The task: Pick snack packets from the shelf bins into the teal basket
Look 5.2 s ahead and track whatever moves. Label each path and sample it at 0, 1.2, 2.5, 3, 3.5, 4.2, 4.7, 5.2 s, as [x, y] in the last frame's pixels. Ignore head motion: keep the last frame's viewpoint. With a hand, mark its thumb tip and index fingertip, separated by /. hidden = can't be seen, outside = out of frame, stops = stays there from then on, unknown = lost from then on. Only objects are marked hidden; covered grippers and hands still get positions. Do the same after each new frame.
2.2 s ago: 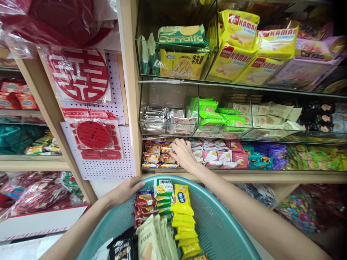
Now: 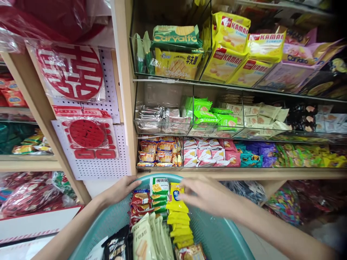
teal plastic basket: [164, 228] [164, 220] [160, 240] [159, 240] [163, 229] stops
orange and blue cracker packet: hidden hidden [192, 256] outside [184, 252] stops
right hand: [181, 201]/[184, 197] [170, 144]/[167, 139] outside/[195, 250] outside/[191, 250] [180, 243]/[186, 231] [146, 160]/[148, 154] stops

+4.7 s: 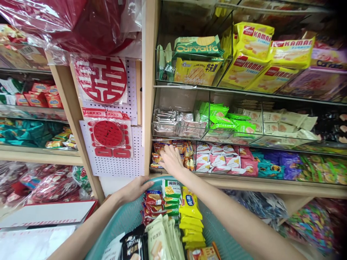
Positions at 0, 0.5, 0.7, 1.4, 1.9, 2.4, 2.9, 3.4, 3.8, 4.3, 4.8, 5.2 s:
teal plastic basket: [175, 230] [174, 231] [174, 232] [174, 242] [173, 242] [173, 243] [173, 243] [172, 244] [173, 239] [178, 229] [176, 221] [176, 219]
orange and blue cracker packet: hidden [159, 157] [163, 154] outside [206, 259] [206, 259] [206, 256] [206, 255] [205, 252] [203, 242] stops
right hand: [160, 161]/[162, 157] [159, 159]/[160, 156] [164, 157]/[166, 153] outside/[213, 252] [208, 255]/[206, 245] outside/[213, 247] outside/[211, 245] outside/[211, 248] outside/[209, 241] [177, 164]/[177, 153] [162, 144]/[165, 141] [163, 143]/[164, 141]

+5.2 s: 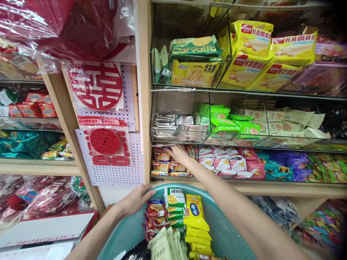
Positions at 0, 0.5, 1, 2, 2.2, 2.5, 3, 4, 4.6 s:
teal plastic basket: [181, 235] [181, 235] [181, 239] [180, 259] outside outside outside [180, 245] [179, 244]
right hand: [163, 148]/[165, 146] [167, 146]/[167, 144] [169, 156]/[171, 147] outside outside outside outside [166, 163]/[165, 154] [164, 162]/[163, 154]

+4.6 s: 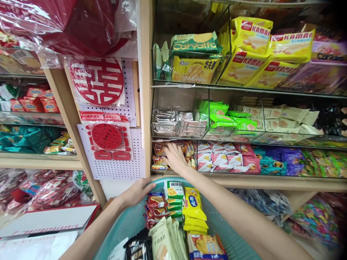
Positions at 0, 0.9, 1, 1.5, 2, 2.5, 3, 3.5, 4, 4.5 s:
teal plastic basket: [178, 230] [177, 231] [177, 231] [179, 243] [177, 243] [178, 242] [178, 238] [179, 231] stops
orange and blue cracker packet: hidden hidden hidden [208, 195] [205, 242] [206, 242] [204, 238] stops
right hand: [164, 156]/[163, 149] [164, 154]/[163, 152] [164, 154]/[163, 150] [208, 197]/[204, 193] [211, 239]/[206, 230] [211, 245]/[213, 229] [210, 237]/[215, 217] [169, 156]/[166, 151] [166, 151]/[162, 145] [164, 152]/[162, 147]

